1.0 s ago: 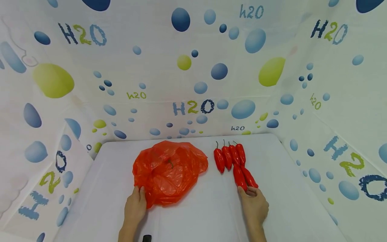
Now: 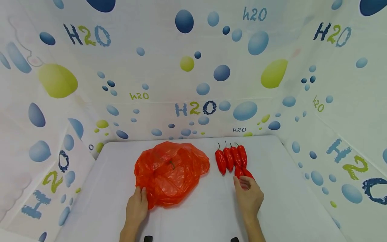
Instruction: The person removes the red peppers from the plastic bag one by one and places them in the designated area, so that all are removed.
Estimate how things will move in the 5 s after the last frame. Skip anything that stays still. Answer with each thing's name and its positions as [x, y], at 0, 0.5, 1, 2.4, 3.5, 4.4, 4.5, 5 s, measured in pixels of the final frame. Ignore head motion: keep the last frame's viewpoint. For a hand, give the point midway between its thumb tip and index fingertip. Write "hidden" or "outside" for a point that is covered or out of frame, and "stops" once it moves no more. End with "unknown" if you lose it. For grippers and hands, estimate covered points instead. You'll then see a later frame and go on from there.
right hand: [233, 177] [212, 173] [199, 169] [171, 166] [162, 162] stops

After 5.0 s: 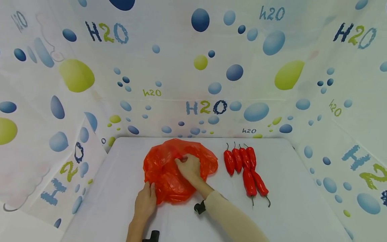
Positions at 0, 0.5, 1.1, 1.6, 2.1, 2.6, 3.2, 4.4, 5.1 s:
red chili pepper: [179, 157] [179, 157] [182, 159] [187, 162] [197, 167] [208, 173] [222, 175] [241, 182] [245, 183]
right hand: [174, 159] [177, 162] [182, 167] [187, 172] [194, 178] [205, 182] [220, 185] [236, 192] [239, 194]

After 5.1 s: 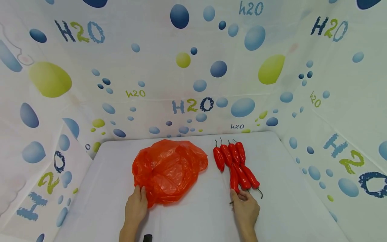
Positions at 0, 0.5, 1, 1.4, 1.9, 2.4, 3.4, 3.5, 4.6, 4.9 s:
right hand: [230, 190] [232, 192] [221, 185] [201, 180] [180, 174] [165, 172] [155, 172] [155, 171] [150, 172] [150, 173]

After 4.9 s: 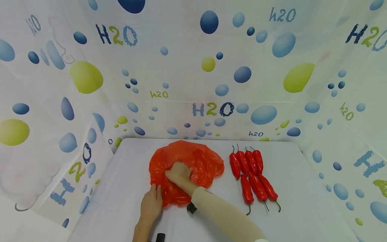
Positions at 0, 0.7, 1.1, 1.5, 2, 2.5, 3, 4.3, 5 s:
red chili pepper: hidden [173, 165] [177, 166] [178, 165] [181, 164] [183, 164] [187, 166] [202, 170] [210, 175]
right hand: [166, 172] [168, 169] [171, 170] [174, 170] [178, 172] [181, 174] [185, 176] [201, 183] [207, 187]

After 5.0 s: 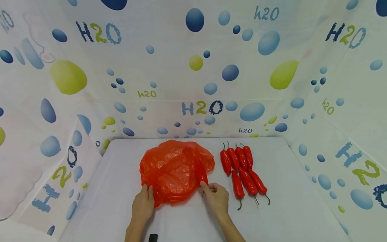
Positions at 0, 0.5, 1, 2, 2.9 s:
red chili pepper: [201, 173] [207, 176] [213, 179] [230, 184] [232, 184]
right hand: [198, 185] [204, 188] [210, 191] [226, 195] [230, 199]

